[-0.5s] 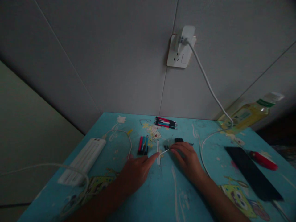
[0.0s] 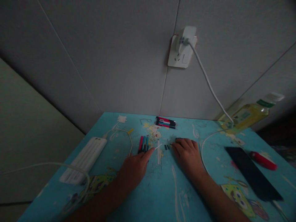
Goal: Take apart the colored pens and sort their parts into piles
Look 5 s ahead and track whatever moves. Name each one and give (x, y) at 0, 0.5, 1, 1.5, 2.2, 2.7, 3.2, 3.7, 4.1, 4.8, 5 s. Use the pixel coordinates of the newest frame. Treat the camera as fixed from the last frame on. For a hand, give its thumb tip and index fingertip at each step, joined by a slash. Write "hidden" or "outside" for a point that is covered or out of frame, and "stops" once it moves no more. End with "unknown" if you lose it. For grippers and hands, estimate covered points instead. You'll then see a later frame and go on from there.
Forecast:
blue pen barrel: hidden hidden hidden hidden hidden hidden hidden (159, 163) (158, 165) (154, 166) (153, 167)
white pen refill: (158, 147) (158, 147) (158, 148) (158, 148) (158, 148) (158, 149) (160, 148) (174, 152) (162, 155) (160, 152) (160, 152)
left hand: (146, 158)/(153, 149) (146, 159)/(154, 149) (146, 159)/(154, 150) (146, 159)/(154, 150) (146, 160)/(154, 150) (146, 160)/(154, 150) (148, 159)/(156, 150) (155, 166)/(161, 156) (156, 168)/(159, 162) (157, 172)/(160, 168) (158, 169)/(158, 163)
right hand: (175, 147)/(173, 145) (174, 149)/(171, 147) (174, 150)/(171, 148) (173, 150)/(170, 149) (173, 151)/(170, 149) (172, 151)/(170, 150) (169, 156)/(164, 147) (174, 153)/(171, 148) (168, 154)/(161, 145) (160, 170)/(156, 163) (162, 169)/(157, 161)

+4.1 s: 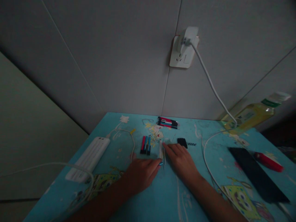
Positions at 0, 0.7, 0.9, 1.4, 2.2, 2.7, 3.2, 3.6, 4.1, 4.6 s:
blue pen barrel: (160, 164) (156, 166) (155, 166) (156, 158) (153, 145) (153, 147) (153, 147) (153, 147) (151, 144) (151, 145)
left hand: (158, 167)/(161, 162) (159, 171)/(162, 167) (160, 168)/(161, 162) (156, 158)/(154, 152) (149, 150)/(150, 147) (153, 160)/(154, 157) (153, 161)/(155, 156) (152, 160)/(154, 155) (149, 157)/(152, 152) (149, 156)/(152, 152)
right hand: (171, 154)/(163, 145) (162, 169)/(158, 162) (164, 168)/(159, 160) (165, 166)/(158, 159) (172, 159)/(168, 153) (172, 159)/(169, 156) (172, 159)/(169, 157) (178, 152)/(176, 151) (181, 145)/(181, 141) (177, 136)/(174, 133)

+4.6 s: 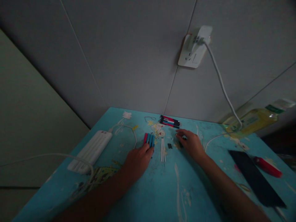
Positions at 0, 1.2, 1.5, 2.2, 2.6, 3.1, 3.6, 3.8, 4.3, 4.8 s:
red pen barrel: (168, 124) (168, 124) (168, 124) (168, 124) (168, 124) (168, 124) (169, 121) (170, 128) (164, 160) (165, 162)
black pen grip: hidden hidden hidden hidden hidden hidden (180, 123) (182, 134) (173, 160) (173, 162)
left hand: (150, 153)/(153, 150) (160, 172)/(160, 173) (161, 172)/(161, 172) (161, 171)/(160, 173) (161, 172)/(160, 173) (160, 171)/(159, 174) (161, 169)/(166, 163) (159, 163)/(168, 156) (160, 161)/(163, 158) (161, 164)/(162, 163)
right hand: (178, 136)/(176, 132) (170, 134)/(166, 134) (167, 137)/(164, 135) (166, 137)/(164, 136) (167, 135)/(169, 136) (180, 128)/(178, 126) (184, 124)/(183, 124) (188, 136)/(185, 136) (179, 158)/(180, 169) (181, 166)/(178, 163)

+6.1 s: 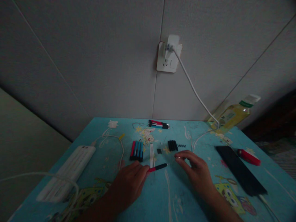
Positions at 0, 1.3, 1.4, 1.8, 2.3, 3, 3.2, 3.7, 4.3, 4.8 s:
black pen grip: (161, 166) (160, 168) (160, 170) (162, 172) (163, 173) (161, 170) (164, 169) (161, 170) (167, 164) (173, 157)
left hand: (146, 172)/(150, 170) (149, 173)/(151, 171) (150, 174)/(151, 172) (151, 176)/(147, 180) (150, 176)/(151, 174) (150, 174)/(152, 169) (150, 172)/(152, 169) (150, 173)/(152, 170) (146, 172)/(158, 163) (140, 169)/(154, 159)
right hand: (179, 160)/(176, 159) (164, 173)/(158, 167) (163, 172)/(158, 169) (164, 175)/(160, 173) (162, 179)/(159, 170) (164, 175)/(159, 170) (164, 174)/(161, 166) (165, 173)/(161, 171) (170, 166)/(167, 162) (178, 157)/(177, 154)

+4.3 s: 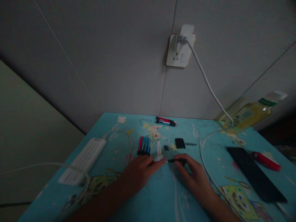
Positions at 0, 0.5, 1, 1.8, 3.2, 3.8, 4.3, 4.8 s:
black pen grip: (174, 160) (181, 154) (185, 148) hidden hidden (182, 142) stops
white pen refill: hidden (164, 157) (163, 151) (165, 152) (164, 151) (164, 151) (164, 150) (161, 149)
left hand: (153, 167)/(165, 159) (147, 163)/(161, 155) (144, 161)/(157, 151) (145, 162)/(158, 152) (145, 162)/(158, 152) (144, 163)/(158, 152) (144, 162)/(157, 152) (144, 162)/(155, 150)
right hand: (177, 163)/(174, 159) (186, 155)/(184, 152) (188, 152)/(185, 148) (176, 145)/(173, 139) (174, 149)/(172, 144) (173, 151)/(169, 150) (178, 147)/(176, 148) (174, 147)/(171, 145)

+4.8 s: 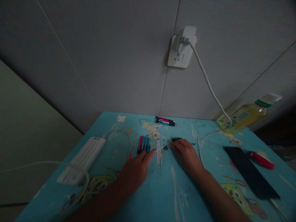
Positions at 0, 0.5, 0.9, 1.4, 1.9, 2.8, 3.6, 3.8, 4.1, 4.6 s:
white pen refill: (161, 148) (161, 148) (160, 148) (160, 149) (160, 148) (165, 153) (159, 150) stops
left hand: (144, 161)/(155, 150) (144, 161)/(154, 150) (144, 161)/(155, 150) (144, 161)/(155, 150) (145, 161)/(155, 150) (152, 165)/(158, 158) (152, 166)/(158, 158) (153, 165)/(157, 159) (154, 164)/(155, 161) (155, 162)/(155, 158)
right hand: (174, 146)/(170, 144) (174, 150)/(170, 147) (174, 150)/(171, 148) (173, 149)/(170, 148) (168, 157)/(163, 151) (166, 154)/(160, 146) (163, 164)/(159, 159) (163, 162)/(158, 155) (162, 165)/(156, 156) (165, 165)/(159, 163)

